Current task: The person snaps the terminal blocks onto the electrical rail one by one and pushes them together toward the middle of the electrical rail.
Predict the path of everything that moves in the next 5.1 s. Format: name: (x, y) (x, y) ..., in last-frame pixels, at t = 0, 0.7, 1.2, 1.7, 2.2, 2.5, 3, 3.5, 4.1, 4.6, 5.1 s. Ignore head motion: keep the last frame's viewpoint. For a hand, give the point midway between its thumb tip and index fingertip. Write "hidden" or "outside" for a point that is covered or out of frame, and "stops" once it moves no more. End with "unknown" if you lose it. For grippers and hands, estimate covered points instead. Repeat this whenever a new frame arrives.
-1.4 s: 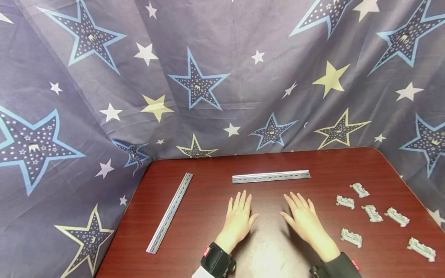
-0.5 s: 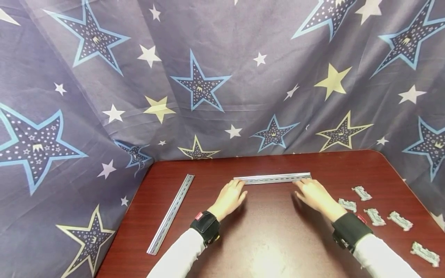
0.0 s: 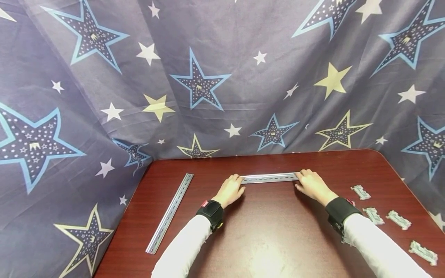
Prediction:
silver slotted metal rail: (271, 178) (271, 178) (271, 178) (270, 178) (271, 183) (270, 186) (268, 194) (267, 200) stops
left hand: (236, 182) (238, 180) (237, 179) (237, 180) (235, 184) (234, 187) (230, 194) (229, 199) stops
right hand: (287, 179) (284, 176) (283, 177) (284, 178) (285, 182) (285, 187) (285, 194) (285, 199) (286, 201) (286, 201) (292, 193)

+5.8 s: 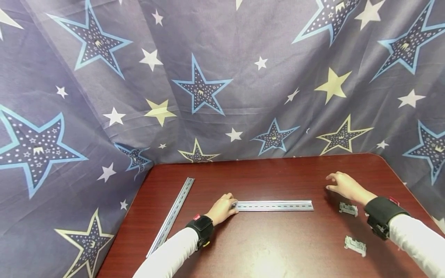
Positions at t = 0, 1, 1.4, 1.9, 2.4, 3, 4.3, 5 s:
grey terminal block: (363, 197) (363, 197) (362, 197) (362, 196) (361, 195) (360, 194) (354, 193) (333, 189)
right hand: (317, 183) (350, 188) (352, 194) unknown

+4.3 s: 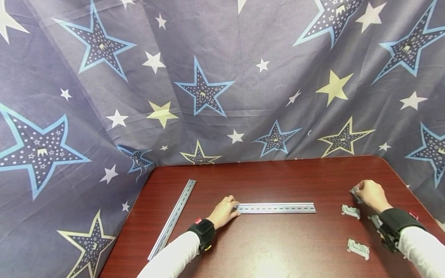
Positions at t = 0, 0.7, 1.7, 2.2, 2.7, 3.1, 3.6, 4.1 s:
grey terminal block: (357, 195) (335, 191) (296, 192) (283, 194) (270, 197) (263, 200) (257, 203) (253, 206)
right hand: (348, 190) (326, 187) (288, 187) (275, 189) (264, 192) (257, 195) (250, 198) (245, 199)

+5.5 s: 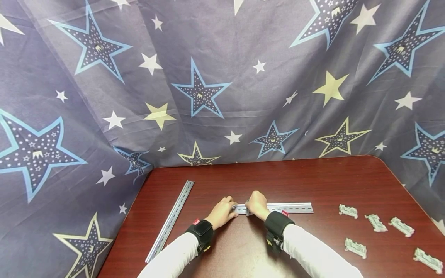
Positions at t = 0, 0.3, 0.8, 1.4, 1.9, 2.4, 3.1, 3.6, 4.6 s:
right hand: (240, 203) (240, 202) (239, 200) (239, 201) (238, 199) (246, 195) (269, 191) (285, 187) (318, 187)

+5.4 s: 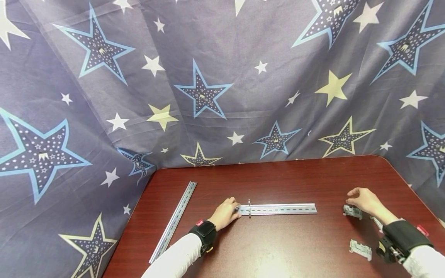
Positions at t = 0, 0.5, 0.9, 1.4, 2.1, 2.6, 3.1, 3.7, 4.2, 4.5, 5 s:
grey terminal block: (353, 212) (353, 212) (350, 212) (350, 211) (349, 211) (349, 211) (348, 212) (347, 214) (343, 211) (336, 208) (322, 204)
right hand: (338, 197) (340, 205) (338, 208) (339, 209) (339, 209) (340, 209) (338, 210) (335, 209) (333, 208) (326, 204) (314, 200)

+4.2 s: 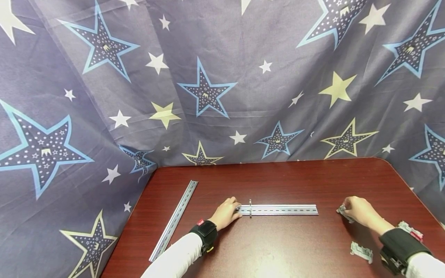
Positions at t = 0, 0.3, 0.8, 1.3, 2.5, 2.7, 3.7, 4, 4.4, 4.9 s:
grey terminal block: (345, 213) (338, 210) (324, 205) (313, 204) (279, 206) (274, 207) (263, 209) stops
right hand: (334, 209) (328, 206) (315, 202) (304, 200) (274, 202) (270, 203) (258, 205) (256, 205) (255, 203) (254, 201)

